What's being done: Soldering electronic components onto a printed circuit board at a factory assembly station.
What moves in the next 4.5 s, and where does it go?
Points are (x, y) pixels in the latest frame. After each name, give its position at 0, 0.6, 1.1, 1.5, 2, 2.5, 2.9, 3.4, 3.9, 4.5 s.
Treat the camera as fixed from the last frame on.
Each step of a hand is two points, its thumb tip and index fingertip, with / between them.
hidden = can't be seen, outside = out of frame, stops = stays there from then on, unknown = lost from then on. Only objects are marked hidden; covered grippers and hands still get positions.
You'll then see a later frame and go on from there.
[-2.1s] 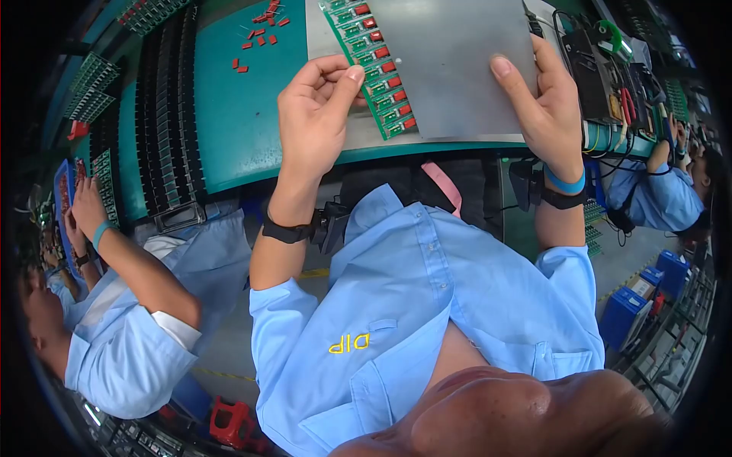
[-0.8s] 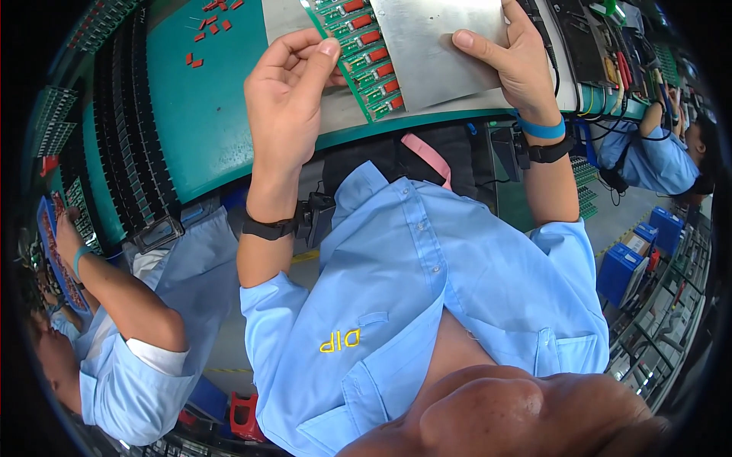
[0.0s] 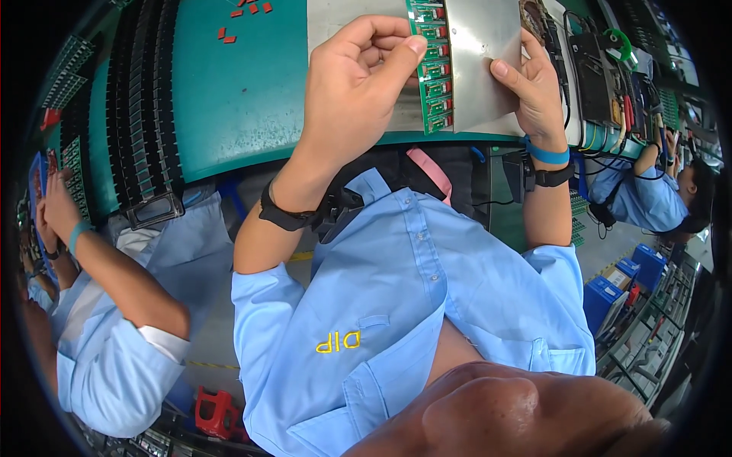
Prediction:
green circuit board panel: (435, 63) (435, 41) (457, 39) (461, 37) (449, 41) (440, 16) (541, 33) (495, 78) (481, 60) (471, 41)
metal plate with orange backing: (484, 59) (484, 34) (497, 30) (508, 28) (494, 25) (505, 26) (543, 67) (480, 149) (456, 131) (457, 95)
left hand: (423, 43)/(421, 35) (508, 18)/(489, 17) (595, 21)/(584, 19) (599, 27)/(584, 24) (581, 21)/(567, 18) (594, 44)/(568, 12) (627, 63)/(586, 37) (570, 18)/(513, 16) (552, 39)/outside (532, 34)/outside
right hand: (493, 64)/(500, 26) (554, 58)/(559, 13) unknown

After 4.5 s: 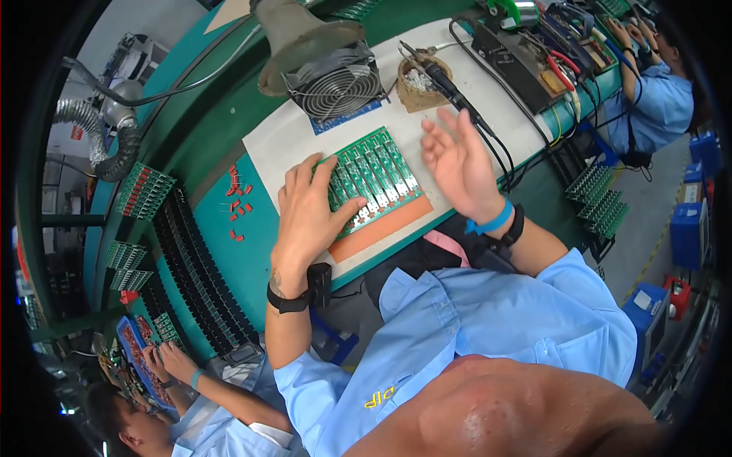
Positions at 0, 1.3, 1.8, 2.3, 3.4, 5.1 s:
green circuit board panel: (368, 183) (368, 167) stops
metal plate with orange backing: (382, 228) (393, 207) stops
black soldering iron: (448, 89) (476, 141) (473, 152) (470, 152) (487, 112) (464, 137)
left hand: (357, 202)/(331, 157) (403, 147)/(394, 110) (399, 149)/(390, 116) (395, 150)/(387, 118) (396, 154)/(387, 122) (511, 124)/(518, 130)
right hand: (460, 115)/(433, 108) (471, 135)/(462, 117) (460, 152)/(453, 129) (454, 153)/(447, 131) (464, 131)/(469, 100) (593, 137)/(586, 123)

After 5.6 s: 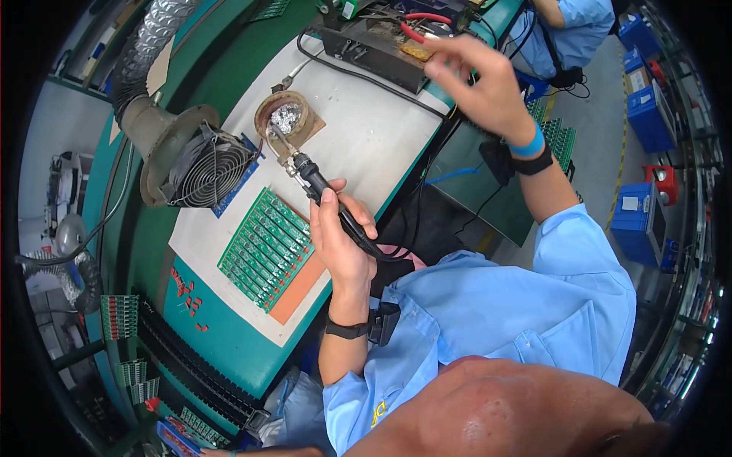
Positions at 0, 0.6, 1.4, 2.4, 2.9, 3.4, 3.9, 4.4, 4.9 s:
black soldering iron: (323, 192) (327, 177) (340, 148) (305, 188) (303, 179) (307, 178) (307, 173) stops
red-handled pliers: (419, 22) (413, 20) (453, 16) (323, 95) (320, 87) (321, 94) (321, 89) (319, 91) (337, 70)
left hand: (321, 190)/(342, 180) (316, 179)/(345, 166) (315, 154)/(357, 138) (287, 195)/(322, 184) (288, 189)/(324, 181) (293, 190)/(328, 180) (291, 185)/(327, 176) stops
right hand: (428, 77)/(421, 57) (410, 28)/(415, 7) (467, 9)/outside (290, 118)/(283, 106) (293, 102)/(289, 93) (292, 103)/(291, 95) (294, 93)/(297, 88) (290, 97)/(288, 87) (312, 85)/(305, 73)

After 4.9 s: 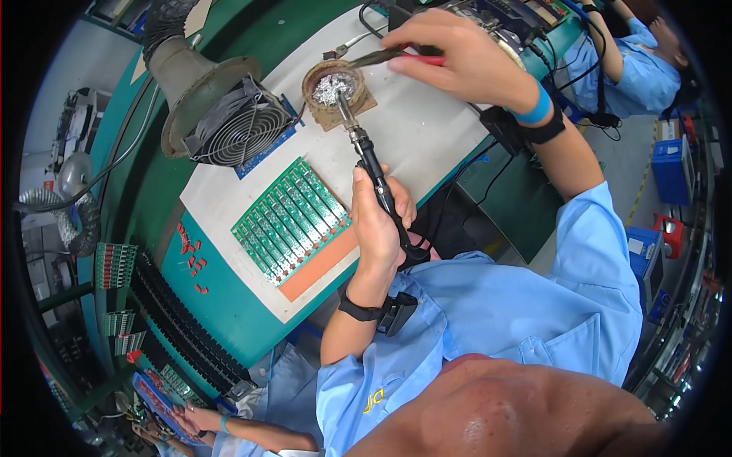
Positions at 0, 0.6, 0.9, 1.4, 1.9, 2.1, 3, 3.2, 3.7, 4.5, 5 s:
black soldering iron: (368, 160) (374, 182) (374, 185) (368, 185) (379, 187) (385, 187) (399, 198) (385, 156) (358, 145) stops
red-handled pliers: (400, 54) (492, 31) (489, 29) (483, 27) (486, 26) (497, 39) stops
left hand: (351, 170)/(390, 165) (354, 188)/(392, 181) (357, 190)/(394, 183) (351, 191)/(388, 184) (360, 190)/(396, 182) (365, 190)/(400, 179) (381, 318)/(351, 250) (292, 267)/(261, 222) (289, 214)/(270, 181) (290, 217)/(268, 183) (291, 219)/(269, 187)
right hand: (401, 69)/(393, 53) (498, 45)/(497, 23) (496, 42)/(497, 22) (488, 41)/(487, 20) (495, 39)/(503, 16) (521, 81)/(534, 47) (404, 218)/(400, 164) (374, 169)/(379, 131) (355, 162)/(353, 140) (353, 161)/(351, 138) (352, 152)/(352, 124)

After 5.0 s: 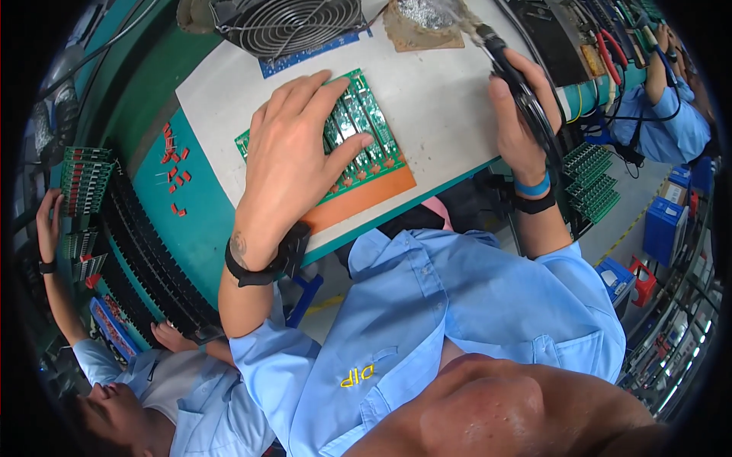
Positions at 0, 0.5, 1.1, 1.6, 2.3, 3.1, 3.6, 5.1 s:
black soldering iron: (509, 75) (512, 100) (487, 128) (504, 149) (462, 149) (473, 129) (483, 129) hidden
fume extractor hood with duct: (194, 14) (194, 14) (194, 14) (194, 14) hidden hidden hidden outside
left hand: (356, 140)/(339, 84) (368, 141)/(351, 88) (373, 147)/(353, 91) (121, 68)/(95, 45) unknown
right hand: (489, 82)/(505, 51) (497, 111)/(506, 74) (472, 154)/(480, 114) (492, 174)/(502, 133) (455, 170)/(463, 128) (464, 156)/(474, 117) (473, 157)/(484, 117) unknown

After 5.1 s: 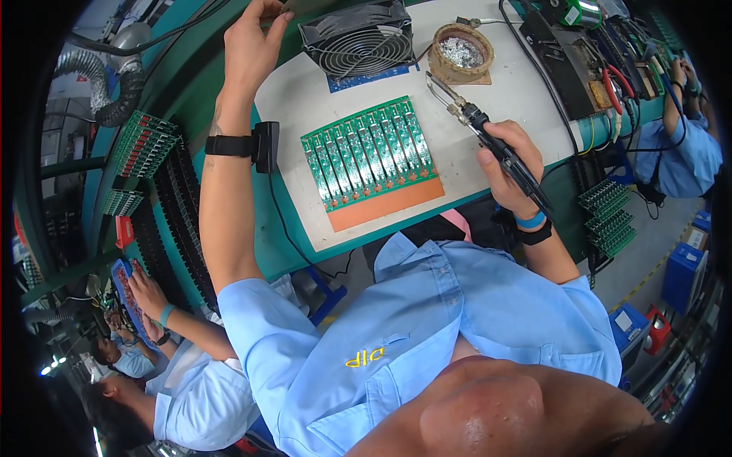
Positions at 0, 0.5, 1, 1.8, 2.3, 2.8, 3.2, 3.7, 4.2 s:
metal plate with orange backing: (387, 205) (387, 205) (387, 205) (387, 205) (387, 205) (387, 205) (393, 193) stops
black soldering iron: hidden (488, 134) (484, 130) (502, 125) (479, 129) (470, 131) (471, 131) (458, 142) (466, 159)
fume extractor hood with duct: (311, 5) (312, 4) outside outside hidden hidden hidden hidden hidden
left hand: (287, 13)/(279, 8) (292, 14)/(282, 7) (284, 13)/(273, 4) (329, 92)/(295, 49) (362, 124)/(351, 97) (389, 151)/(381, 107) (396, 162)/(388, 112) (396, 165)/(385, 115) (399, 150)/(391, 110)

